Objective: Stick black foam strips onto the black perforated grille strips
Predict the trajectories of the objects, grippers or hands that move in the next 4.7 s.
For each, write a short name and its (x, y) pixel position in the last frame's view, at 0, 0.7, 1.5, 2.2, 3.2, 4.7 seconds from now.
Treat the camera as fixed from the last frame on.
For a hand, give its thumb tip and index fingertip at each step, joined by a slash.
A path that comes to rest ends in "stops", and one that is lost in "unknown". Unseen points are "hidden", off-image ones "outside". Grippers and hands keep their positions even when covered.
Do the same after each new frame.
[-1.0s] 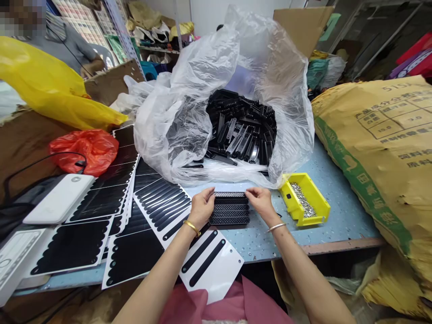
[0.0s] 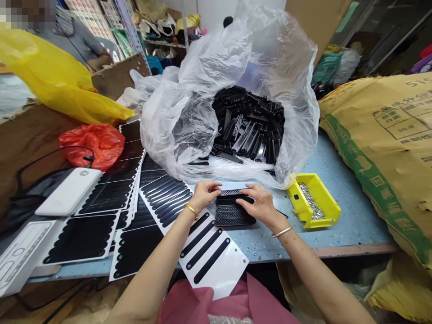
left hand: (222, 192)/(223, 186) (220, 192)/(224, 187) (225, 194)/(230, 188) (219, 205)/(216, 191) (216, 212)/(210, 194) (215, 231)/(212, 213)
right hand: (238, 198)/(239, 192) (245, 188)/(241, 186) (251, 201)/(249, 206) (258, 200)/(255, 197) (262, 206)/(257, 199) (259, 214)/(252, 209)

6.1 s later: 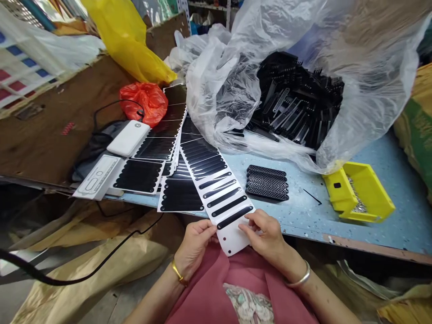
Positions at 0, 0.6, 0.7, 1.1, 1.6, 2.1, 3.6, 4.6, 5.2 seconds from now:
black foam strip: (235, 217) (257, 206) (277, 196) (279, 199) (270, 198) (268, 189) stops
white backing sheet with foam strips: (217, 187) (209, 189) (207, 189) (206, 183) stops
left hand: (223, 225)/(224, 227) (204, 221)/(202, 231) (201, 222)/(198, 233) (234, 188)/(233, 199) (257, 197)/(252, 199) (248, 191)/(249, 186) stops
right hand: (239, 224)/(240, 222) (270, 204)/(268, 204) (297, 200)/(295, 198) (308, 207)/(303, 207) (284, 202)/(286, 205) (286, 193)/(288, 196) (282, 188)/(284, 191) stops

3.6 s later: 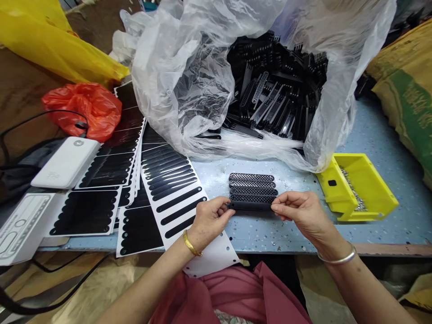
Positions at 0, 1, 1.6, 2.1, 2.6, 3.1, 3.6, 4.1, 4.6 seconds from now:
left hand: (232, 210)/(233, 205) (232, 209)/(233, 205) (232, 210)/(233, 205) (232, 210)/(233, 205) (231, 206)/(232, 207) (232, 202)/(232, 207) stops

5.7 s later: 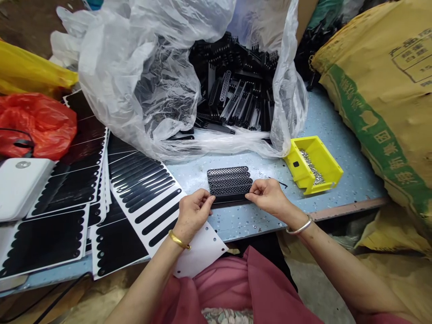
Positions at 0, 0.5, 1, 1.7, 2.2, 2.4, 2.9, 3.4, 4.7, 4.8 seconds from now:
thin black pick tool: (279, 183) (279, 183) (279, 183) (279, 183) (279, 183) (279, 183) (279, 183) (279, 181) (272, 190) (271, 194)
left hand: (215, 197)/(212, 203) (215, 197)/(213, 203) (215, 197)/(213, 203) (215, 197)/(213, 202) (216, 197)/(213, 202) (213, 197)/(212, 203) (232, 220)/(249, 203) (230, 219)/(248, 202) (246, 197)/(249, 193) (246, 197)/(250, 195)
right hand: (246, 195)/(251, 197) (245, 194)/(251, 197) (246, 193)/(251, 195) (247, 194)/(253, 196) (246, 194)/(251, 197) (245, 195)/(251, 196) (246, 194)/(250, 197) (275, 180)/(277, 185) (282, 188)/(279, 195) (284, 192)/(280, 198)

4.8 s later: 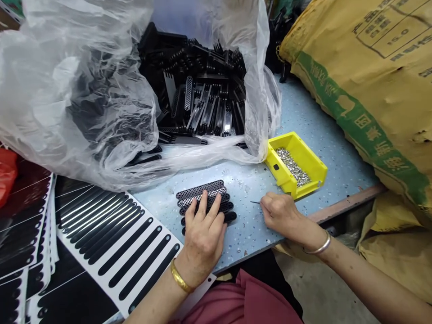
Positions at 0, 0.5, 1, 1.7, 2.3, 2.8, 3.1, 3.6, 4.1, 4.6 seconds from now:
thin black pick tool: (259, 203) (259, 214) (254, 230) (244, 231) (241, 230) (239, 228) (238, 227) (237, 228) (238, 227) (253, 212)
left hand: (222, 221)/(227, 217) (227, 227)/(229, 219) stops
right hand: (269, 202)/(266, 210) (267, 215)/(269, 226) (258, 227)/(254, 222) (249, 231)/(244, 235) (245, 227)/(243, 238) (243, 226)/(241, 237) (242, 225)/(240, 237) (243, 225)/(239, 236) (243, 224)/(240, 234) (255, 213)/(250, 215)

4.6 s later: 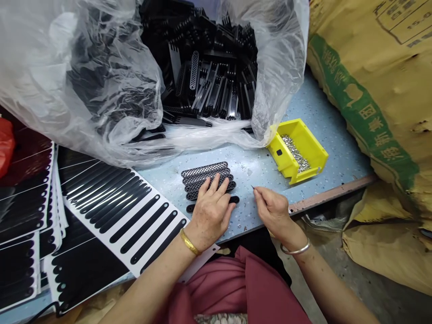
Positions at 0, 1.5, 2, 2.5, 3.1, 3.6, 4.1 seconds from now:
black perforated grille strip: (213, 204) (213, 207) (211, 207) (212, 207) (209, 209) (209, 212) (208, 214)
black foam strip: (213, 203) (212, 206) (211, 206) (212, 206) (209, 208) (209, 211) (207, 213)
thin black pick tool: (255, 190) (260, 195) (260, 195) (260, 195) (255, 191) (253, 200) (197, 232)
left hand: (232, 203)/(233, 200) (220, 247)/(236, 222) (226, 242)/(236, 219) (170, 239)/(178, 223) (186, 217)/(190, 209) (192, 224)/(192, 221) (191, 226)/(196, 221)
right hand: (255, 192)/(250, 194) (234, 197)/(235, 205) (233, 196)/(236, 205) (230, 199)/(235, 204) (256, 187)/(257, 184) (255, 203)/(259, 212) (209, 227)/(204, 232)

